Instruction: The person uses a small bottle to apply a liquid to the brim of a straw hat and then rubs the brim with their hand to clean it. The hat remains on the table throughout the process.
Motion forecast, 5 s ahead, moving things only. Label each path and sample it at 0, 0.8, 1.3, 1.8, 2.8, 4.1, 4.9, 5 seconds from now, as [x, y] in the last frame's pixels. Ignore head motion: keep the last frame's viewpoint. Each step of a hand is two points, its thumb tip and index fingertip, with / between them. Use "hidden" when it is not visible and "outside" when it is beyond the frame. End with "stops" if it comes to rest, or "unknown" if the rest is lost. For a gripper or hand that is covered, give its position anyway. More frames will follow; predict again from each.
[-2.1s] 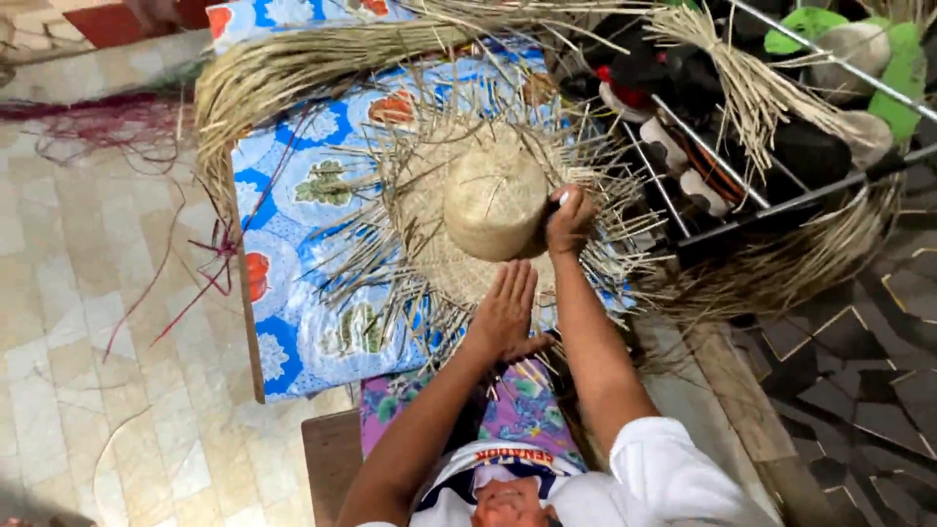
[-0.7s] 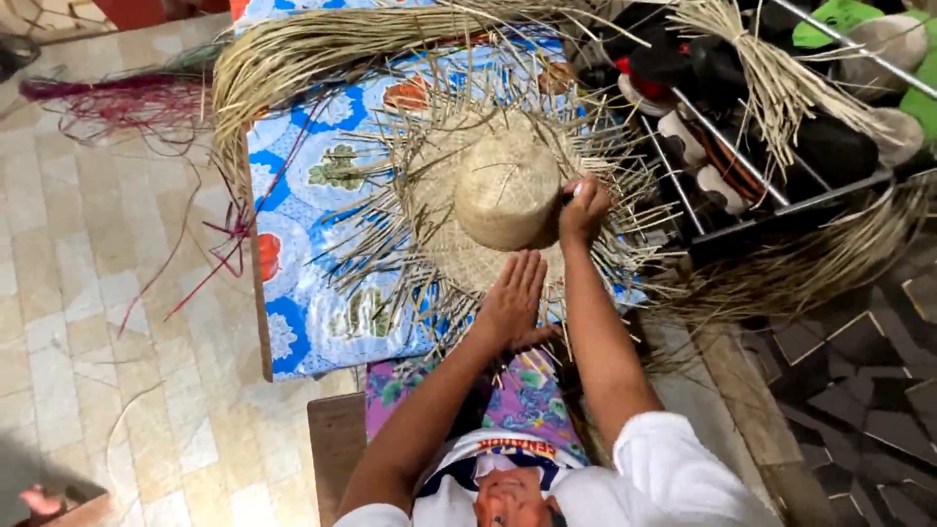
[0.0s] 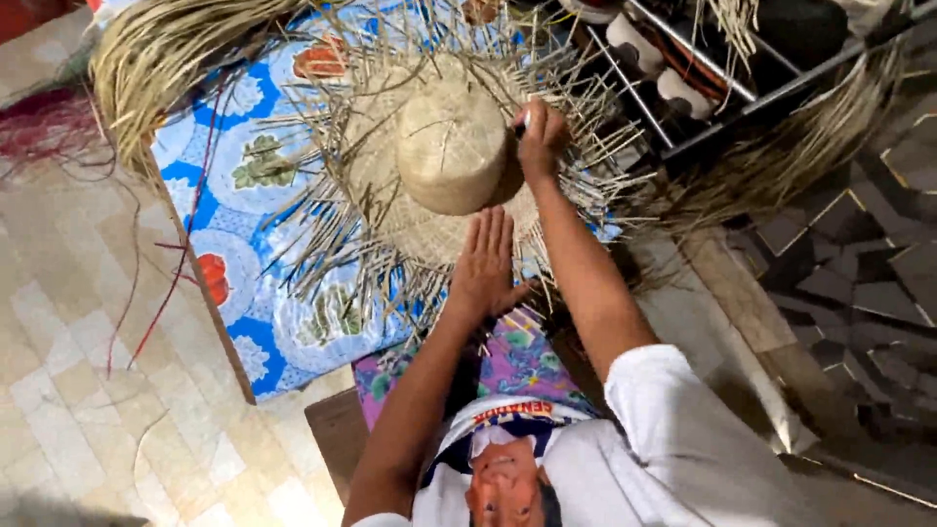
woven straw hat: [451, 152] [451, 152] [451, 152] [451, 152] [451, 152] [451, 152] [448, 161] [441, 170]
small dark bottle with white cap: [520, 127] [527, 137] [535, 149] [538, 179] [532, 147] [526, 144] [545, 148] [540, 165]
left hand: [541, 293]/[508, 219] [542, 292]/[508, 220] [542, 286]/[510, 218] [542, 292]/[508, 219] [538, 291]/[511, 218] [532, 288]/[506, 216] [518, 310]/[501, 233] [495, 333]/[487, 252]
right hand: [531, 103]/[520, 129] [539, 105]/[523, 137] [546, 115]/[531, 141] [549, 142]/[531, 171] [548, 112]/[528, 142] [535, 108]/[520, 138] [554, 108]/[538, 138] [551, 126]/[534, 157]

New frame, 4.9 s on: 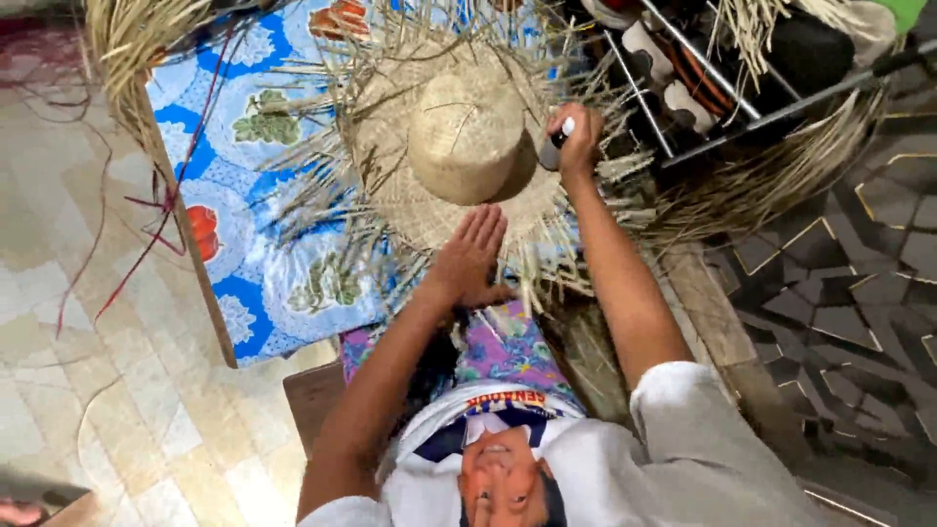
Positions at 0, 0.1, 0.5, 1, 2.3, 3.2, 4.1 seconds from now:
woven straw hat: [463, 142] [455, 149] [462, 165] [459, 162] [461, 154] stops
small dark bottle with white cap: [556, 142] [550, 158] [638, 144] [552, 200] [550, 167] [533, 183] [525, 122]
left hand: [513, 299]/[504, 222] [490, 319]/[488, 239] [550, 280]/[537, 231] [548, 296]/[523, 226] [546, 295]/[524, 221] stops
right hand: [570, 103]/[550, 132] [566, 120]/[545, 149] [691, 101]/[649, 133] [571, 166]/[546, 189] [571, 130]/[550, 158] [550, 147]/[528, 174] [543, 89]/[522, 116]

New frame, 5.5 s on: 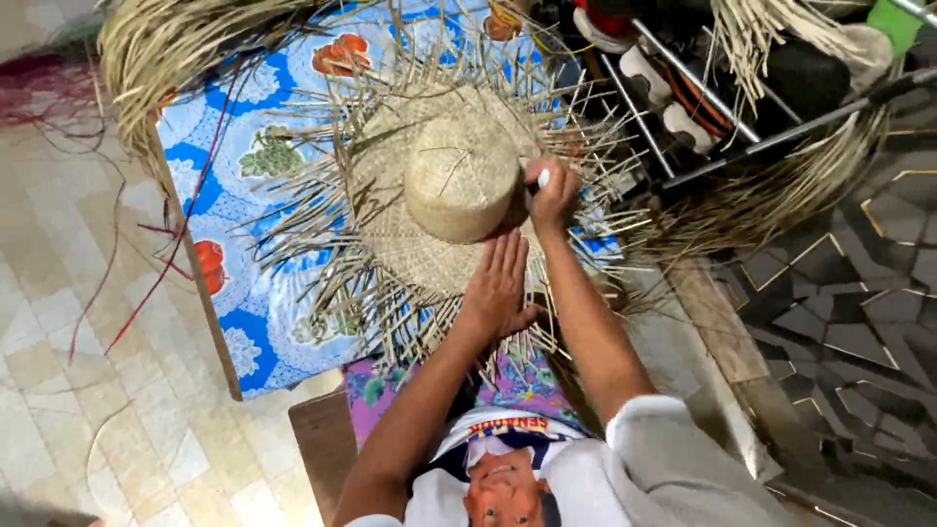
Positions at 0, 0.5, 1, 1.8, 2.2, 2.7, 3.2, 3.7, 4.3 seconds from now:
small dark bottle with white cap: [534, 187] [536, 151] [547, 167] [542, 154] [547, 215] [673, 184] [557, 214] [545, 154] [537, 141]
left hand: [542, 316]/[525, 241] [541, 312]/[524, 238] [541, 313]/[525, 239] [540, 310]/[523, 236] [482, 323]/[480, 259] [538, 284]/[522, 236] [547, 310]/[522, 245] stops
right hand: [542, 161]/[530, 174] [551, 114]/[532, 141] [559, 135]/[540, 160] [556, 115]/[539, 143] [571, 178]/[546, 201] [733, 149]/[696, 163] [585, 180]/[557, 202] [562, 121]/[540, 149] [558, 118]/[533, 139]

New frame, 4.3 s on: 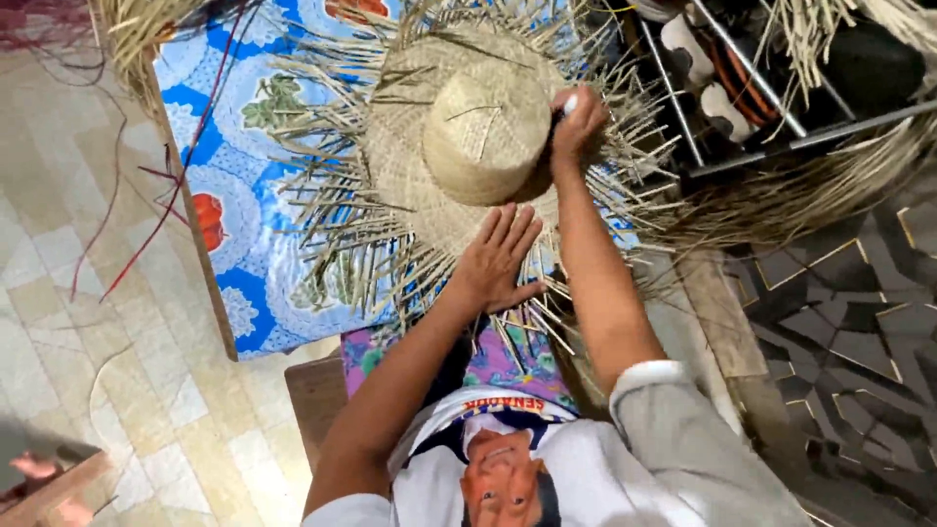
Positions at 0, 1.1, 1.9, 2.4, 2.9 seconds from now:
small dark bottle with white cap: [561, 116] [554, 151] [571, 134] [579, 146] [563, 186]
right hand: [586, 92]/[556, 113] [581, 124]/[553, 143] [594, 98]/[567, 127] [604, 116]/[577, 139] [591, 153]/[561, 175]

